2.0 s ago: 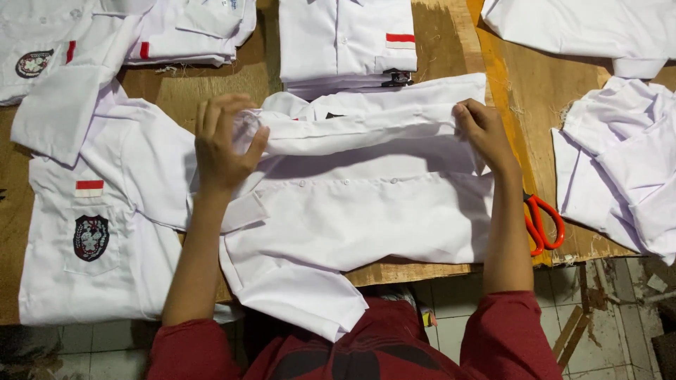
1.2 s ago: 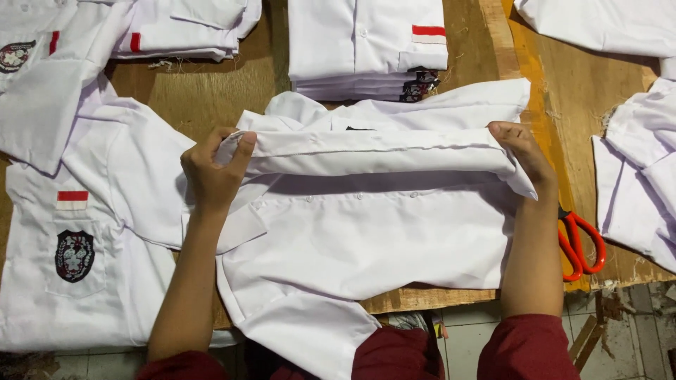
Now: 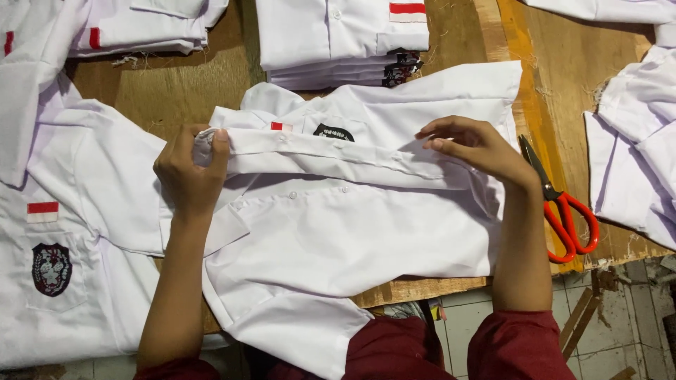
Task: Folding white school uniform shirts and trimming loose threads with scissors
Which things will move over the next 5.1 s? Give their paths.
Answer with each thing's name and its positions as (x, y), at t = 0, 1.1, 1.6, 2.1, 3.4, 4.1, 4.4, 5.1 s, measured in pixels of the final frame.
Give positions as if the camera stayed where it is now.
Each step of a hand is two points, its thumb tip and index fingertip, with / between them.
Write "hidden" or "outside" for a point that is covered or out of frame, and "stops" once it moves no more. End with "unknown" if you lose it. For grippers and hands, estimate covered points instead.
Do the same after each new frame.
white school uniform shirt: (354, 192) (354, 194) (353, 194) (355, 194) (357, 210) (354, 211) stops
left hand: (218, 128)/(208, 137) (217, 128)/(207, 136) (217, 127)/(207, 136) (217, 128)/(207, 137) (332, 200)/(334, 184) (334, 197)/(334, 191) (334, 190)/(331, 185) (337, 195)/(331, 191)
right hand: (430, 147)/(421, 130) (403, 147)/(403, 152) (405, 141)/(404, 138) (394, 154)/(397, 149) (397, 199)/(392, 201) (383, 205)/(383, 207) (382, 205)/(381, 206) (388, 212)/(384, 211)

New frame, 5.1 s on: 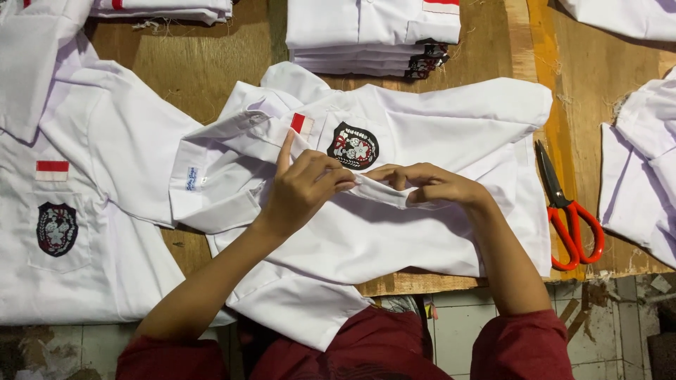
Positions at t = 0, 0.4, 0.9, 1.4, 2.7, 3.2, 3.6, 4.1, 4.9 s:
white school uniform shirt: (368, 201) (366, 200) (368, 201) (370, 199) (370, 197) (368, 195) (368, 196) (370, 199) (448, 203)
red-handled scissors: (559, 202) (559, 202) (559, 202) (559, 202) (559, 202) (559, 202) (559, 202) (559, 202) (573, 202)
left hand: (353, 179)/(347, 175) (353, 180)/(348, 178) (350, 177)/(343, 172) (347, 172)/(341, 163) (343, 194)/(340, 201) (349, 193)/(348, 172) (346, 179)/(341, 170) (347, 175)/(339, 170) (461, 284)/(487, 262)
right hand: (404, 200)/(400, 199) (404, 198)/(391, 193) (401, 192)/(391, 191) (405, 176)/(395, 176) (391, 189)/(391, 190) (403, 187)/(403, 188) (408, 167)/(402, 168) (397, 163)/(391, 155) (562, 237)/(599, 219)

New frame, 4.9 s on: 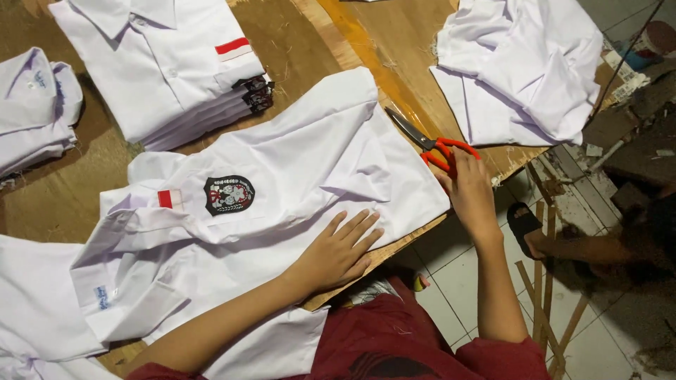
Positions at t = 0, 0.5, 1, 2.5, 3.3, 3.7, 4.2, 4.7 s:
white school uniform shirt: (269, 216) (269, 216) (236, 250) (162, 237) (157, 238) (156, 235) (160, 234) (161, 240)
red-handled scissors: (429, 145) (450, 138) (320, 197) (256, 218) (250, 217) (248, 216) (261, 216) (258, 187)
left hand: (371, 260)/(382, 230) (285, 245)/(289, 236) (218, 218)/(203, 203) (179, 155)/(174, 154) (181, 168)/(177, 167) (194, 175)/(178, 180) (194, 173)/(180, 177) (183, 171)/(181, 161)
right hand: (438, 175)/(453, 148) (461, 159)/(454, 144) (337, 196)/(331, 212) (284, 216)/(271, 252) (274, 216)/(275, 249) (272, 216)/(276, 250) (280, 218)/(286, 245) (294, 219)/(275, 195)

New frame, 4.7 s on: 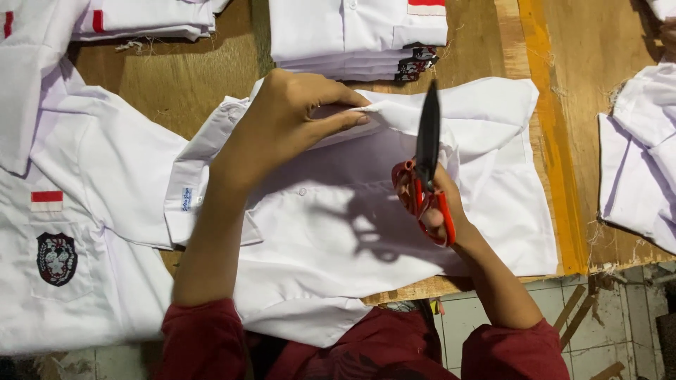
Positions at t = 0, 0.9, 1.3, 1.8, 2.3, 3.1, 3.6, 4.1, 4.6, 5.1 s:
white school uniform shirt: (349, 196) (351, 201) (351, 201) (353, 202) (355, 209) (354, 216) (355, 218) (362, 210) (361, 205) (369, 214)
red-handled scissors: (425, 171) (418, 159) (419, 163) (426, 163) (436, 185) (443, 183) (446, 184) (472, 198) (453, 162) (465, 152)
left hand: (367, 120)/(365, 106) (360, 103)/(356, 96) (365, 113)/(360, 101) (371, 115)/(376, 103) (389, 139)/(397, 126) (412, 156)/(406, 145) (409, 155)/(410, 141) (358, 132)/(367, 116) (346, 143)/(355, 128) (414, 181)/(416, 158)
right hand: (439, 221)/(407, 179) (400, 184)/(429, 158) (401, 185)/(430, 167) (413, 181)/(438, 167) (418, 205)/(448, 187) (427, 198)/(460, 184) (431, 201)/(463, 184) (455, 207)/(447, 196) (413, 183)/(441, 160) (420, 177)/(444, 162)

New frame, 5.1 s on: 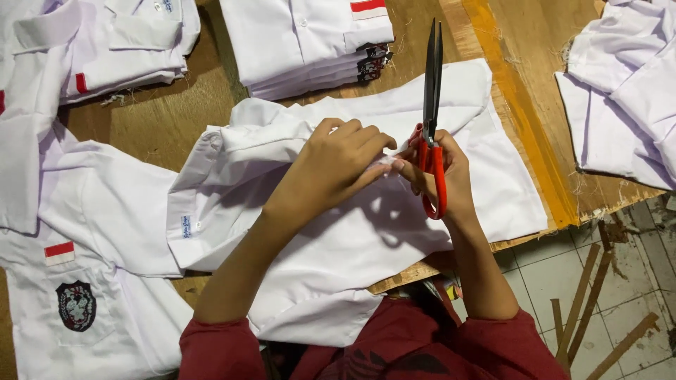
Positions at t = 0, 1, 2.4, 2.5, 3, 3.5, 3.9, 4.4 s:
red-handled scissors: (429, 132) (438, 136) (455, 208) (456, 209) (455, 208) (458, 206) (470, 185) (447, 169)
left hand: (386, 167)/(383, 146) (383, 175)/(386, 181) (391, 168)/(399, 170) (394, 168)/(401, 169) (396, 172)/(408, 164) (392, 179)/(402, 170) (387, 167)/(398, 161) (367, 142)/(373, 146)
right hand: (393, 163)/(413, 145) (394, 162)/(417, 140) (451, 219)/(481, 201) (453, 219)/(481, 200) (449, 221)/(475, 198) (446, 228)/(480, 202) (443, 204)/(450, 191) (411, 195)/(424, 183)

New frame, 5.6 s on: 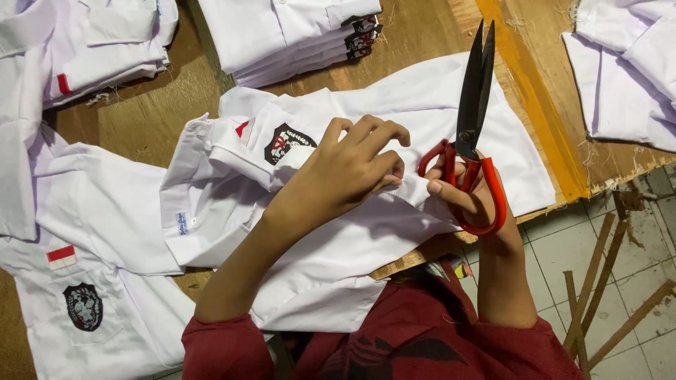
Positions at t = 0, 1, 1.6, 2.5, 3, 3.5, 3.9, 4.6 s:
white school uniform shirt: (359, 216) (346, 200) (351, 206) (357, 209) stops
red-handled scissors: (466, 146) (573, 209) (433, 255) (431, 254) (432, 255) (434, 259) stops
left hand: (400, 176)/(389, 171) (390, 165)/(397, 169) (403, 164)/(407, 163) (409, 171)/(409, 172) (409, 175)/(410, 174) (408, 178)/(409, 174) (409, 180)/(408, 174) (409, 177)/(413, 170)
right hand: (428, 183)/(433, 186) (613, 246)/(519, 230) (484, 286)/(401, 284) (475, 275)/(403, 284) (477, 276)/(406, 288) (482, 280)/(408, 299) (480, 282)/(407, 293) (480, 282)/(404, 274)

